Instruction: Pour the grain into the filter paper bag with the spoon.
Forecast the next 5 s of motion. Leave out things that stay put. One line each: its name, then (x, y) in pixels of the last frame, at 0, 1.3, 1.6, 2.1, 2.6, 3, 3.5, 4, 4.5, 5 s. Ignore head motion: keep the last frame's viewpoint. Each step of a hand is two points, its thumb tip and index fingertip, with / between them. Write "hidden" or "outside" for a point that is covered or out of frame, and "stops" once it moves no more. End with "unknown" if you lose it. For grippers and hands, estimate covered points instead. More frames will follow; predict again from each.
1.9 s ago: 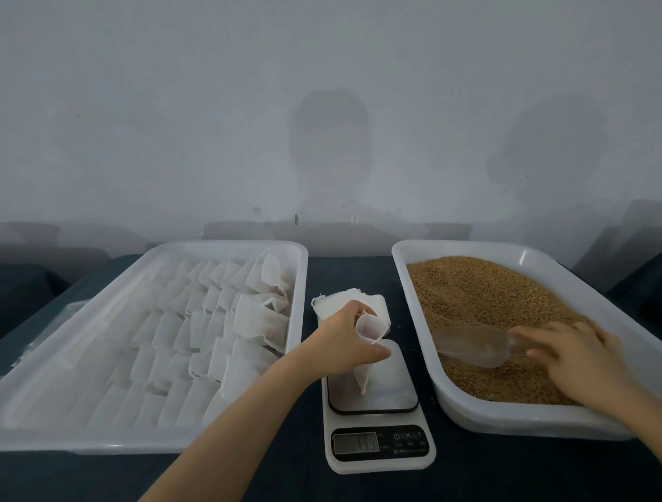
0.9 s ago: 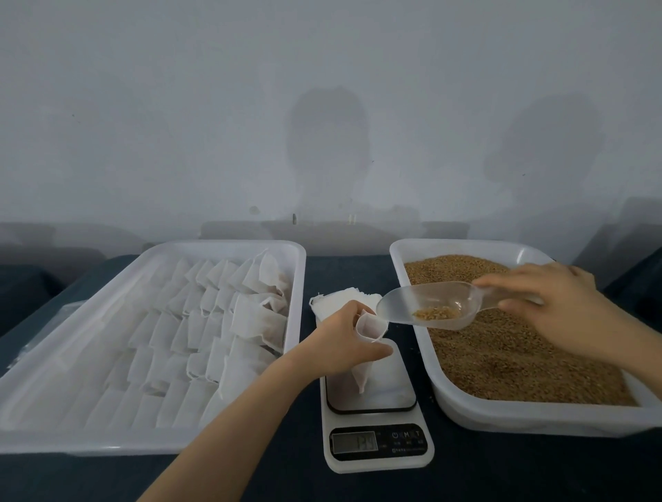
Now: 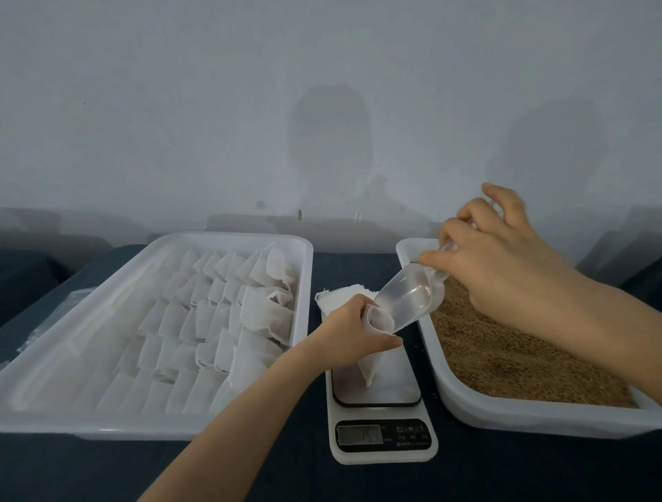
clear plastic scoop: (422, 288) (523, 341) (514, 354) (514, 351) (509, 340) (471, 305) (443, 298) (431, 295) (437, 301) (506, 314)
right hand: (489, 258)/(436, 254) (593, 361)/(538, 326) (551, 349)/(522, 330) (551, 358)/(530, 334) (552, 352)/(530, 324) (506, 304)/(485, 281) (474, 272)/(444, 265) (463, 259)/(430, 255) (471, 277)/(442, 271) (539, 332)/(523, 305)

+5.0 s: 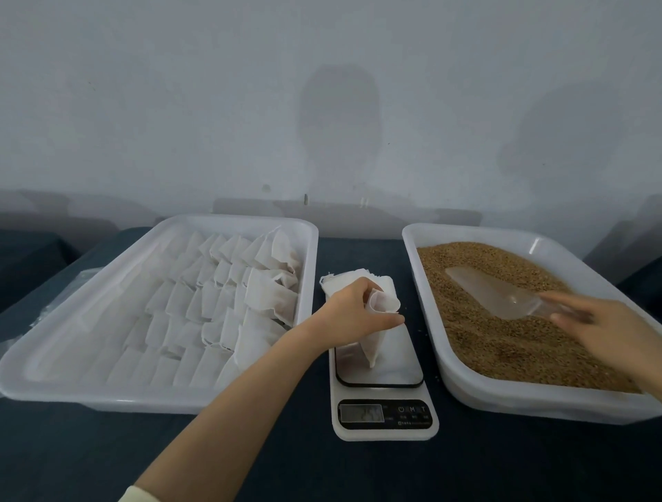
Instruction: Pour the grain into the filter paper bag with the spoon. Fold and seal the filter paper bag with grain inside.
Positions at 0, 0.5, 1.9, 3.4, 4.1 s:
clear plastic scoop: (512, 299) (508, 326) (515, 328) stops
white filter paper bag: (375, 331) (376, 332) (379, 326) (381, 330) (388, 338)
left hand: (403, 313)/(383, 294) (404, 316)/(384, 296) (362, 306)/(357, 310) (379, 325)/(370, 311) (385, 326)/(371, 338)
right hand: (545, 317)/(530, 290) (525, 326)/(519, 303) (405, 310)/(396, 295) (392, 327)/(389, 314) (392, 322)/(386, 317)

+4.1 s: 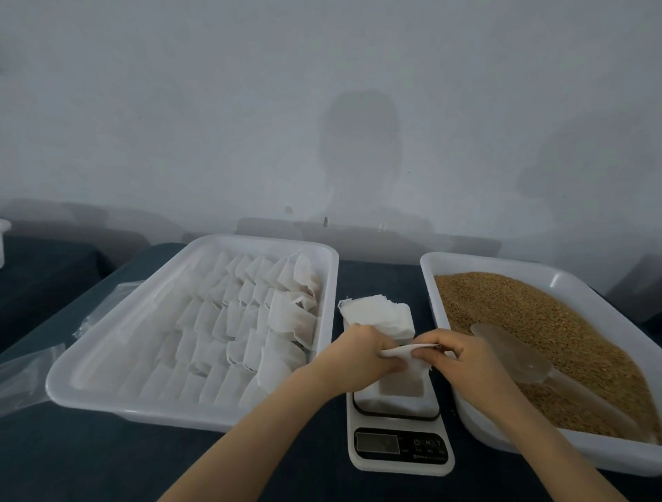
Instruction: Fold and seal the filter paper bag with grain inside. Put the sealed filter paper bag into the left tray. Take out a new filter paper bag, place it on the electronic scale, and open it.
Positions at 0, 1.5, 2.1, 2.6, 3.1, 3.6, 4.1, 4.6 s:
white filter paper bag: hidden hidden hidden (381, 309) (385, 284) (397, 336) (394, 335) (392, 355)
left hand: (402, 357)/(389, 369) (345, 296)/(355, 289) (346, 319)/(354, 313) (350, 325)/(355, 315) (359, 281)/(360, 289) (397, 318)/(392, 324) (403, 329)/(395, 319) (400, 331)/(393, 314)
right hand: (409, 354)/(404, 349) (438, 329)/(424, 324) (439, 329)/(423, 325) (438, 330)/(423, 325) (437, 333)/(422, 328) (400, 337)/(399, 327) (401, 337)/(393, 324) (404, 337)/(395, 345)

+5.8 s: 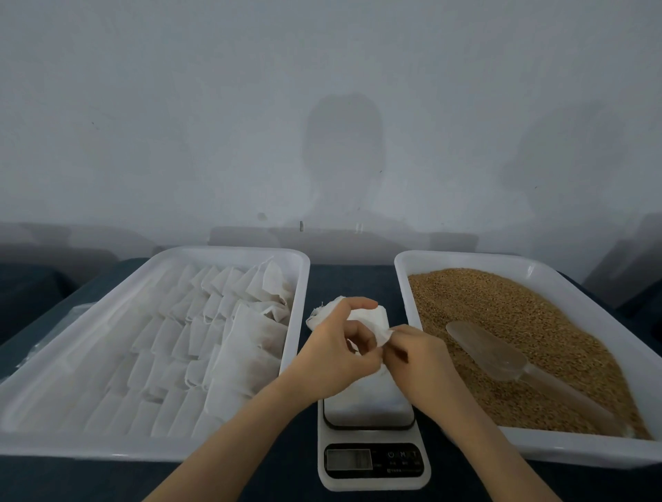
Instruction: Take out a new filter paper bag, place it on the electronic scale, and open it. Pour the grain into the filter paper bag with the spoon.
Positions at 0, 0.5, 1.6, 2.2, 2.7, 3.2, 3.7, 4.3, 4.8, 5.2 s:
clear plastic scoop: (511, 363) (511, 363) (511, 363) (502, 357) (463, 316) (461, 308) (512, 329) (460, 332) (442, 330) (429, 324)
white filter paper bag: (370, 333) (370, 331) (374, 350) (373, 357) (373, 358) (371, 358) (371, 357) (373, 363) (369, 370) (370, 370)
left hand: (380, 353)/(380, 308) (350, 314)/(349, 302) (392, 360)/(382, 317) (389, 359)/(386, 320) (392, 361)/(388, 323) (391, 361)/(387, 322) (388, 362)/(385, 323) (392, 366)/(387, 326) (396, 369)/(394, 334) (397, 368)/(391, 326)
right hand: (384, 344)/(385, 358) (392, 327)/(410, 361) (452, 313)/(442, 298) (513, 366)/(517, 362) (474, 315)/(487, 325) (473, 313)/(476, 317) (537, 337)/(529, 324) (488, 329)/(467, 311) (459, 318)/(438, 305) (444, 308)/(424, 294)

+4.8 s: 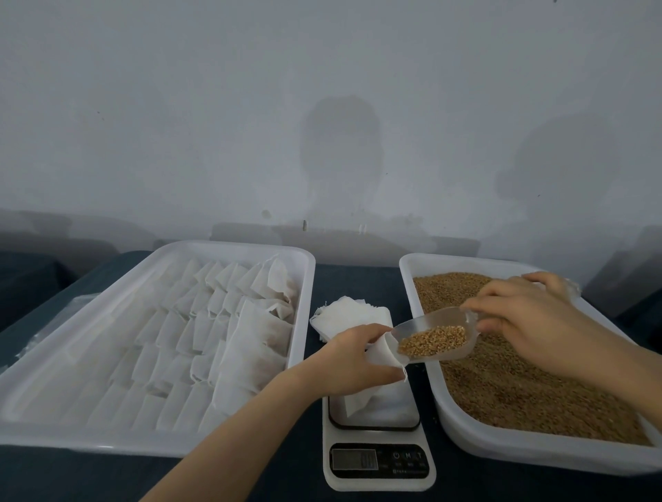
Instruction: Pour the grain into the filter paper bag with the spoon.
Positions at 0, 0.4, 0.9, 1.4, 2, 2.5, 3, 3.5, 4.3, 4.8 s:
clear plastic scoop: (455, 332) (443, 326) (435, 311) (427, 311) (543, 350) (522, 380) (513, 390) (530, 383) (463, 331) (452, 325)
left hand: (404, 370)/(402, 335) (406, 369)/(398, 327) (407, 365)/(397, 315) (396, 367)/(387, 311) (400, 369)/(388, 309) (403, 370)/(386, 317) (405, 377)/(383, 335) (402, 372)/(391, 347) stops
right hand: (469, 321)/(448, 307) (454, 311)/(434, 296) (492, 301)/(458, 293) (495, 296)/(455, 278) (598, 364)/(561, 331) (570, 403)/(540, 372) (534, 384)/(515, 366) (558, 394)/(540, 378) (485, 321)/(463, 306) (473, 306)/(451, 292)

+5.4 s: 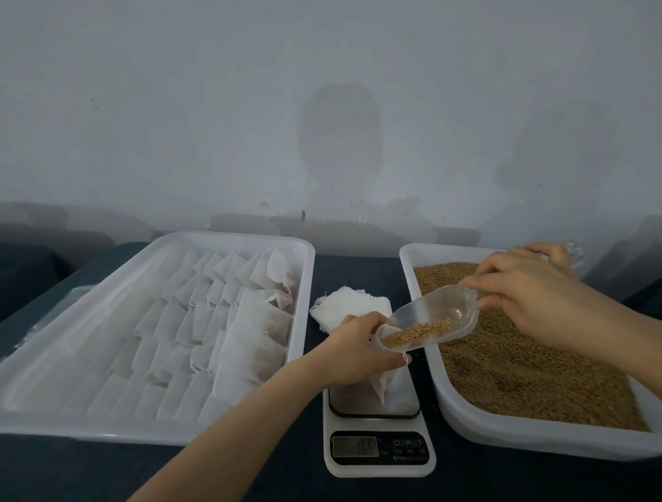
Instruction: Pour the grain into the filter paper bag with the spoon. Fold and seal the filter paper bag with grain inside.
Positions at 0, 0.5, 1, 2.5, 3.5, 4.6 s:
clear plastic scoop: (450, 313) (448, 308) (441, 304) (498, 349) stops
white filter paper bag: (384, 366) (383, 364) (386, 362) (381, 364) (373, 354) (375, 355)
left hand: (408, 357)/(396, 328) (408, 354)/(396, 328) (408, 356)/(393, 328) (405, 359)/(393, 332) (359, 334)/(355, 335) (362, 348)/(357, 339)
right hand: (468, 296)/(447, 280) (465, 292)/(443, 275) (510, 277)/(464, 273) (383, 345)/(380, 337) (401, 339)/(383, 319) (400, 341)/(388, 308)

